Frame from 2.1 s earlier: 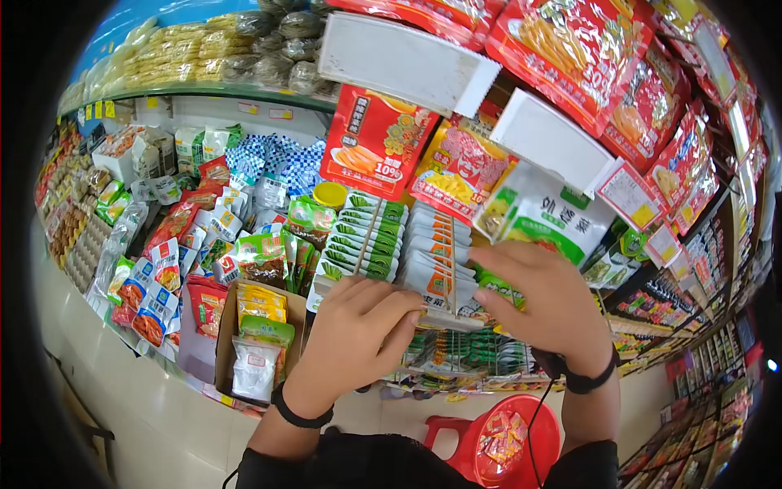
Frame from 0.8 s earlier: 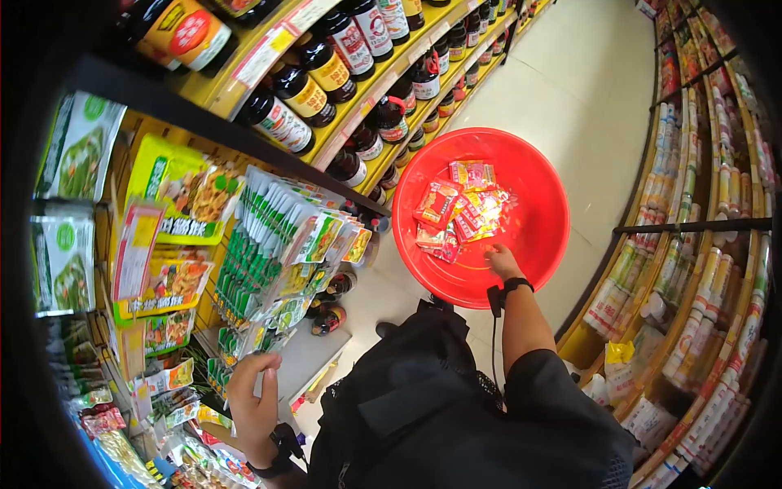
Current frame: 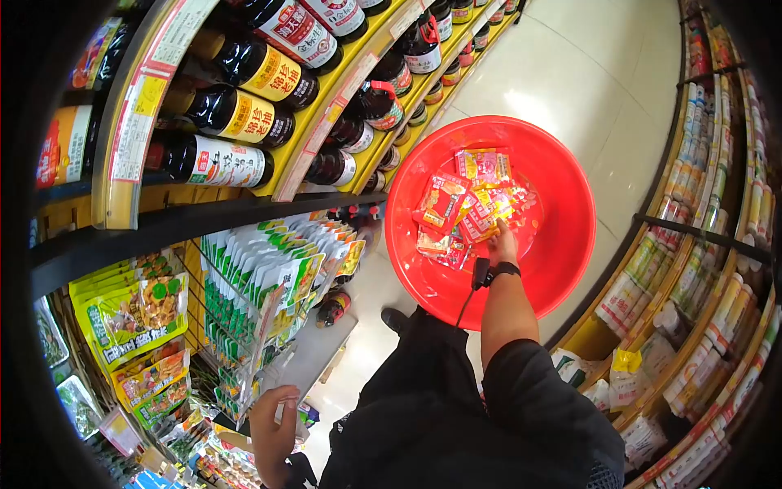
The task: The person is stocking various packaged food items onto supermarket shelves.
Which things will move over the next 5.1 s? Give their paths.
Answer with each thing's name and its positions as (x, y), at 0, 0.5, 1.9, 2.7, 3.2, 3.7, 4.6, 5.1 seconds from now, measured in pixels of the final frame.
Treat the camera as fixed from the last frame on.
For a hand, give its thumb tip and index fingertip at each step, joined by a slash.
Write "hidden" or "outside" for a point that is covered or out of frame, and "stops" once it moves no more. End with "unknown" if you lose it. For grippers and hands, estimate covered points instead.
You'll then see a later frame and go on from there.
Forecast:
green and white dried radish packet: hidden hidden (476, 211) (467, 239) (477, 286) (350, 452) (258, 481) (230, 473)
red and yellow pickled mustard packet: (484, 214) (481, 208) (480, 263) (480, 263) (480, 263) hidden hidden hidden
left hand: (291, 402)/(292, 393) (296, 388)/(297, 378) (334, 402)/(331, 388) (338, 417)/(334, 403) (334, 445)/(329, 432) (324, 472)/(309, 459) (268, 485)/(261, 478) (240, 478)/(234, 472)
right hand: (499, 218)/(499, 226) (486, 195)/(487, 200) (488, 217)/(500, 202) (469, 250)/(470, 247) (479, 297)/(481, 294) (369, 459)/(369, 457) outside outside

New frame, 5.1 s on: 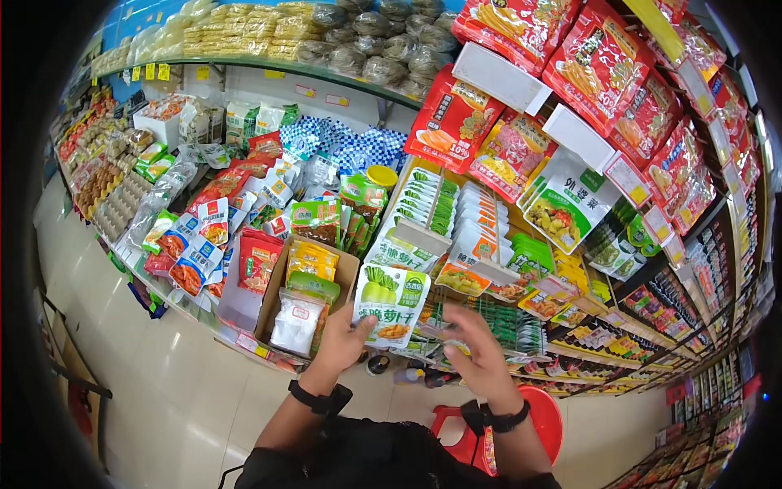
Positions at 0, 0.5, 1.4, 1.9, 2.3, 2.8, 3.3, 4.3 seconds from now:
green and white dried radish packet: (390, 304) (381, 305) (407, 262) (406, 264) (406, 256) (407, 242) stops
left hand: (374, 318)/(377, 308) (362, 320)/(362, 306) (391, 270)/(388, 260) (392, 265)/(391, 257) (397, 250)/(393, 243) (398, 243)/(393, 230) (402, 234)/(389, 201) (408, 239)/(399, 211)
right hand: (448, 347)/(451, 314) (445, 283)/(456, 237) (444, 282)/(455, 234) (439, 288)/(441, 250) (416, 276)/(418, 247) (419, 262)/(426, 234) (412, 332)/(412, 303) (454, 420)/(456, 411)

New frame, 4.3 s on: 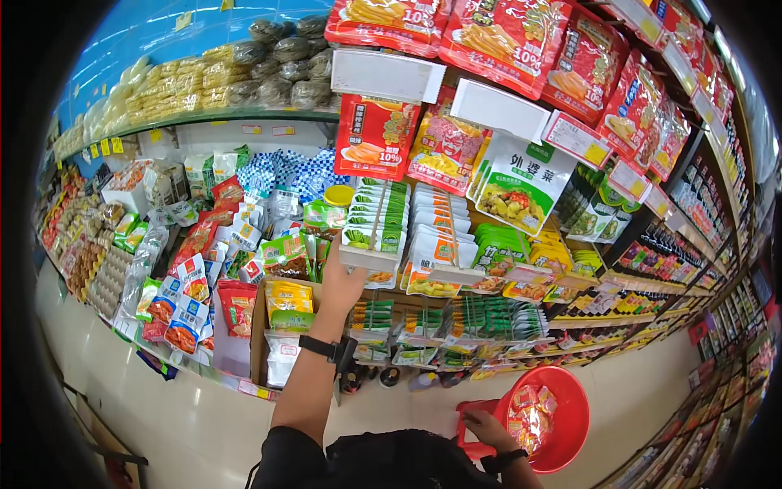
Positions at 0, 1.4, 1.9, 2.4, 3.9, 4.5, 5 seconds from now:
red and yellow pickled mustard packet: hidden hidden (529, 422) (517, 434) (505, 436) (589, 373) (571, 363)
left hand: (366, 259)/(350, 233) (364, 356)/(366, 349) (440, 362)/(442, 358) (510, 373)/(508, 370) (508, 385)/(505, 383) (544, 373)/(537, 382) (561, 370)/(561, 352)
right hand: (464, 423)/(464, 413) (488, 426)/(487, 420) (525, 432)/(521, 431) (521, 447)/(524, 446) (507, 432)/(504, 434) (591, 395)/(589, 385) (583, 396)/(580, 380)

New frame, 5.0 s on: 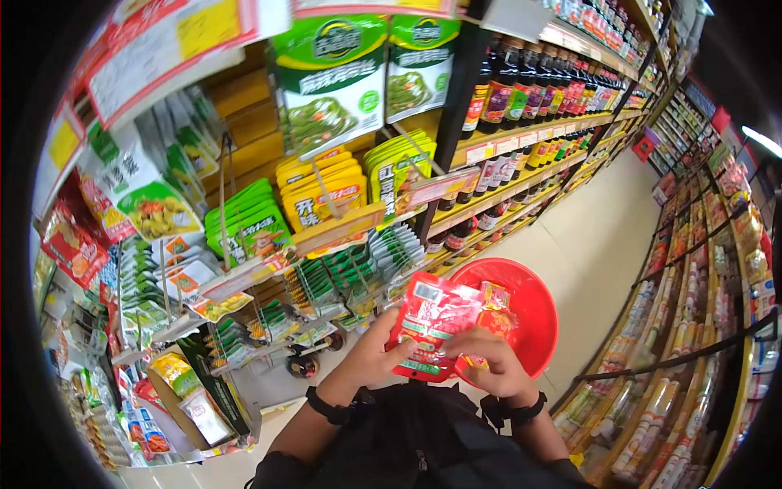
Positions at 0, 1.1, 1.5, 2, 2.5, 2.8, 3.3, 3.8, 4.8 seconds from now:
red and yellow pickled mustard packet: (433, 326) (288, 347) (268, 356) (206, 351) (160, 342) (129, 350) (94, 310) (61, 306) (68, 252)
left hand: (416, 344)/(415, 311) (281, 381)/(285, 366) (251, 384)/(258, 372) (202, 390)/(214, 376) (190, 392)/(200, 379) (171, 388)/(181, 372) (123, 373)/(136, 358) (96, 336)/(112, 323) (121, 361)/(129, 348)
right hand: (470, 371)/(451, 353) (313, 353)/(305, 346) (293, 363)/(288, 357) (224, 368)/(224, 359) (169, 360)/(165, 342) (113, 333)/(85, 281) unknown

